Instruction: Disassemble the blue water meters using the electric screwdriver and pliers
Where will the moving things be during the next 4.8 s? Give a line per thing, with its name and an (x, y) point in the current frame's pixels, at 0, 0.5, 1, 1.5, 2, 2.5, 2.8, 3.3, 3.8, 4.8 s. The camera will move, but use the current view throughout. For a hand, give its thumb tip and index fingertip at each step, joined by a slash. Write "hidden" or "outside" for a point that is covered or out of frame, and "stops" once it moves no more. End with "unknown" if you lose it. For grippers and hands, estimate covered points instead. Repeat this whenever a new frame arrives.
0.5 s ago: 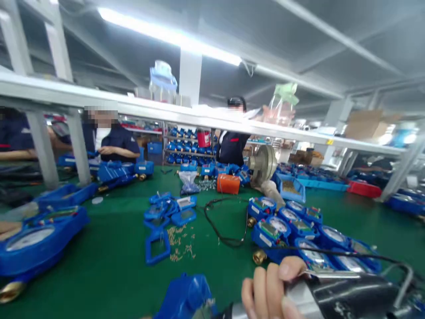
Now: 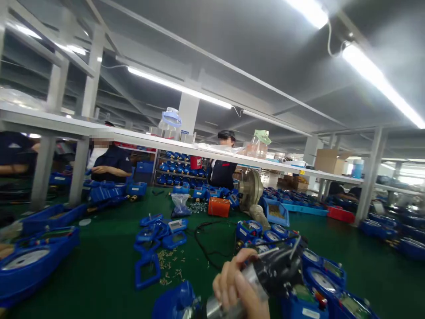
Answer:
black and silver electric screwdriver: hidden (226, 287) (227, 272) (199, 293) (187, 283) (190, 282) (192, 286) (194, 287) (203, 300) (199, 296)

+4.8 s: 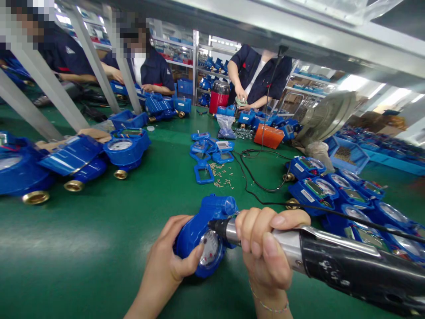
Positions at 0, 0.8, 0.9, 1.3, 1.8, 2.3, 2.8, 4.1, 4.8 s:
blue water meter: (205, 235) (205, 236) (205, 236) (206, 235) (210, 236) (213, 234) (214, 249) (212, 246) (216, 245)
black and silver electric screwdriver: (305, 253) (309, 259) (309, 259) (309, 259) (371, 284) (363, 276) (266, 224) (247, 224) (247, 221)
left hand: (200, 242)/(195, 222) (202, 243)/(196, 222) (202, 243)/(195, 222) (202, 243)/(195, 222) (200, 248)/(192, 215) (196, 260)/(204, 221) (197, 275)/(204, 245) (193, 275)/(201, 249) (194, 273)/(205, 246)
right hand: (266, 233)/(283, 229) (267, 241)/(284, 236) (266, 240)/(285, 235) (267, 245)/(284, 238) (424, 306)/(423, 280) (344, 253)/(328, 241) (248, 245)/(244, 216) (233, 254)/(231, 220) (237, 251)/(242, 229)

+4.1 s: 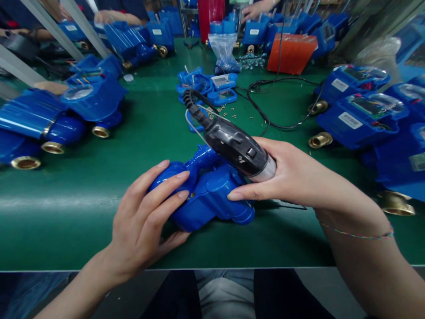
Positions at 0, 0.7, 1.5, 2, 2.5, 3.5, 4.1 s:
blue water meter: (203, 191) (206, 189) (208, 189) (210, 189) (194, 172) (188, 164) (190, 164)
black and silver electric screwdriver: (249, 159) (247, 154) (244, 151) (245, 150) (329, 117) hidden hidden
left hand: (189, 219)/(187, 195) (190, 218)/(190, 191) (188, 218)/(188, 183) (190, 215)/(188, 185) (184, 191)/(176, 159) (158, 160)/(174, 159) (157, 162)/(175, 158)
right hand: (228, 198)/(225, 158) (231, 194)/(240, 166) (227, 192)/(235, 166) (232, 191)/(245, 161) (278, 109)/(278, 113) unknown

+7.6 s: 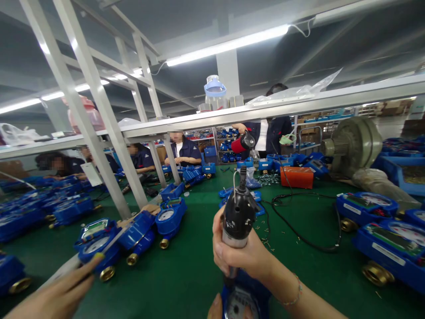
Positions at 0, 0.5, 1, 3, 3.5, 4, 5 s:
blue water meter: hidden hidden (246, 298) hidden hidden (246, 291) (261, 310)
black and silver electric screwdriver: (236, 232) (251, 232) (249, 231) (249, 231) (253, 230) (338, 197) (281, 261)
right hand: (214, 251)/(218, 231) (222, 231)/(230, 222) (221, 233)/(229, 221) (221, 239)/(229, 233) (221, 238)/(229, 227) (309, 188)/(321, 177) (276, 256)/(276, 237)

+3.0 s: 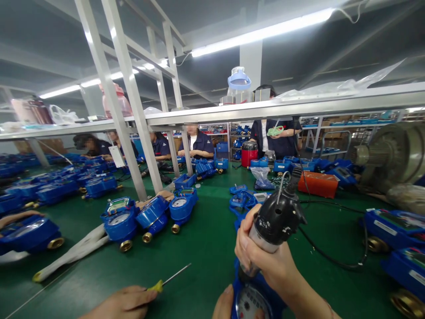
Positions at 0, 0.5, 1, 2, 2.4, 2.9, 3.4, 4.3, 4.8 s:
blue water meter: hidden hidden (254, 290) (269, 313) outside outside outside outside outside
black and silver electric screwdriver: (268, 232) (274, 232) (396, 215) (299, 268) stops
right hand: (241, 235)/(247, 231) (241, 235)/(248, 225) (356, 197)/(374, 186) (291, 263)/(290, 243) (269, 317)/(289, 282) outside/(293, 291) outside/(293, 295) outside/(293, 300) outside/(292, 296)

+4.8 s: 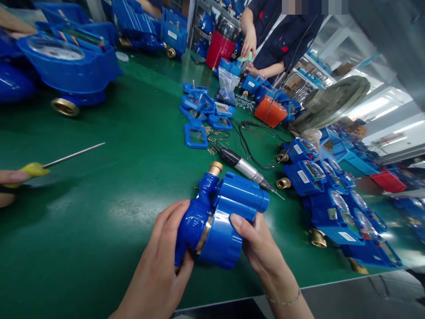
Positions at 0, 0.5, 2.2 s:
blue water meter: (218, 220) (221, 221) (193, 209)
left hand: (180, 240)/(188, 203) (179, 245)/(195, 214) (160, 230)/(161, 192)
right hand: (231, 214)/(235, 184) (239, 227)/(230, 192) (215, 212)/(231, 172)

